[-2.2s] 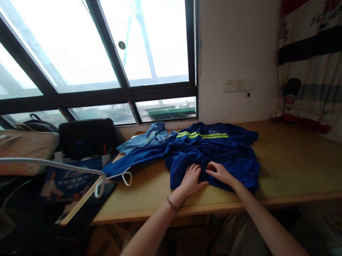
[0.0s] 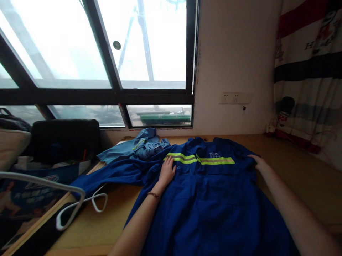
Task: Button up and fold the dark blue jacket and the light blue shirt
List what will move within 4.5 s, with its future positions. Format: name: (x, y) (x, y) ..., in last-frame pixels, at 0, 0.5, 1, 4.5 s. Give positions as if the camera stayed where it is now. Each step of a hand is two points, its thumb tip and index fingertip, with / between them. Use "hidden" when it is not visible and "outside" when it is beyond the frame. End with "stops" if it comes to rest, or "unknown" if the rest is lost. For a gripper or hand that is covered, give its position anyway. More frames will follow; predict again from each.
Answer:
dark blue work jacket: (203, 196) (204, 197) (201, 200) (212, 197)
left hand: (175, 165)/(175, 158) (177, 169)/(174, 162) (179, 167)/(178, 161) (179, 135)/(177, 134)

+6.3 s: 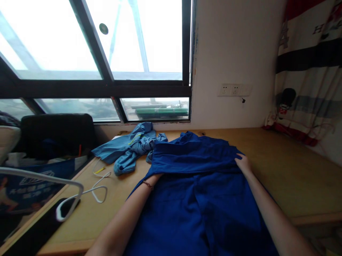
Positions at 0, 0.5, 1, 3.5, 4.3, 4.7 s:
dark blue work jacket: (197, 186) (197, 186) (197, 183) (206, 175) (210, 189) (209, 192)
right hand: (236, 159)/(236, 153) (210, 151)/(211, 145) (236, 150)/(239, 152) unknown

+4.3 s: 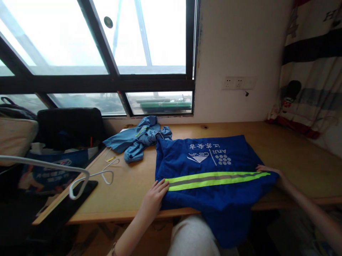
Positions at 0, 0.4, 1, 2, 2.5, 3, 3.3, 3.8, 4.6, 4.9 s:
dark blue work jacket: (212, 174) (211, 176) (209, 168) (208, 171) (212, 171) (209, 170) (216, 168) (249, 171) (258, 168) (270, 161)
left hand: (157, 196)/(170, 187) (195, 217)/(203, 213) (201, 181)/(198, 178) (194, 182)/(193, 174) (180, 175)/(176, 163) (168, 203)/(167, 188) (179, 196)/(178, 183) (191, 154)/(190, 148) (232, 229)/(242, 213) (228, 213)/(237, 199)
right hand: (264, 177)/(259, 172) (245, 226)/(233, 223) (220, 171)/(223, 176) (223, 167)/(224, 174) (231, 181)/(230, 169) (242, 183)/(237, 171) (244, 186)/(240, 174) (240, 192)/(241, 184) (234, 172)/(233, 162) (253, 165)/(250, 156)

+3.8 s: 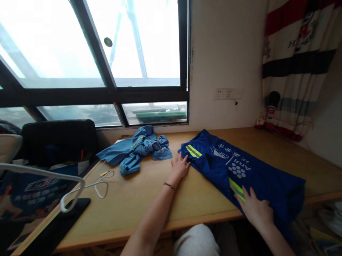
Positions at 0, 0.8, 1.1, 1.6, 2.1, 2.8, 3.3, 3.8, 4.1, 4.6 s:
dark blue work jacket: (243, 174) (252, 171) (262, 164) (250, 156) stops
light blue shirt: (138, 148) (138, 148) (138, 148) (138, 148) (138, 148) (138, 150) (149, 159) (170, 160) (172, 157) (176, 162)
left hand: (189, 162)/(187, 155) (233, 234)/(241, 216) (228, 218)/(235, 203) (198, 169)/(199, 162) (184, 163)/(184, 158) (169, 160)/(166, 153) (192, 176)/(195, 175) (186, 172)/(189, 168) (175, 166)/(173, 157) (190, 188)/(189, 186)
right hand: (238, 196)/(238, 188) (231, 177)/(229, 167) (248, 169)/(244, 160) (208, 153)/(208, 149) (197, 164)/(196, 162) (198, 162)/(197, 163) (195, 161)/(193, 158) (222, 151)/(219, 148) (237, 154)/(231, 148) (202, 166)/(198, 160)

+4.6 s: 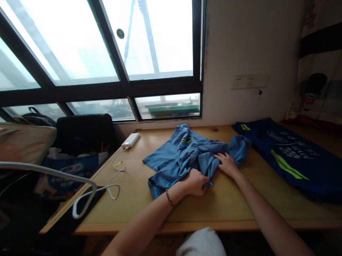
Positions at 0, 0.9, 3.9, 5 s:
light blue shirt: (190, 156) (185, 163) (194, 219) (196, 198)
left hand: (205, 186)/(204, 185) (159, 153)/(152, 152) (184, 202)/(182, 184) (187, 157)/(185, 152)
right hand: (218, 163)/(213, 156) (252, 158)/(250, 154) (257, 179)/(267, 171) (213, 167)/(214, 156)

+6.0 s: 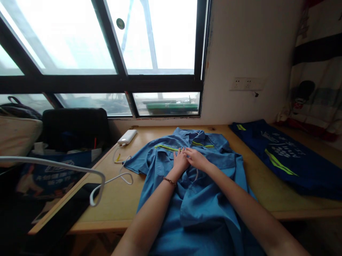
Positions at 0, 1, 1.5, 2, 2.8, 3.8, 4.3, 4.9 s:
left hand: (189, 157)/(188, 150) (191, 158)/(188, 152) (191, 158)/(188, 151) (190, 151)/(187, 151) (190, 147)/(187, 146) (190, 148)/(188, 148) (190, 147)/(188, 148) (187, 148)/(184, 146)

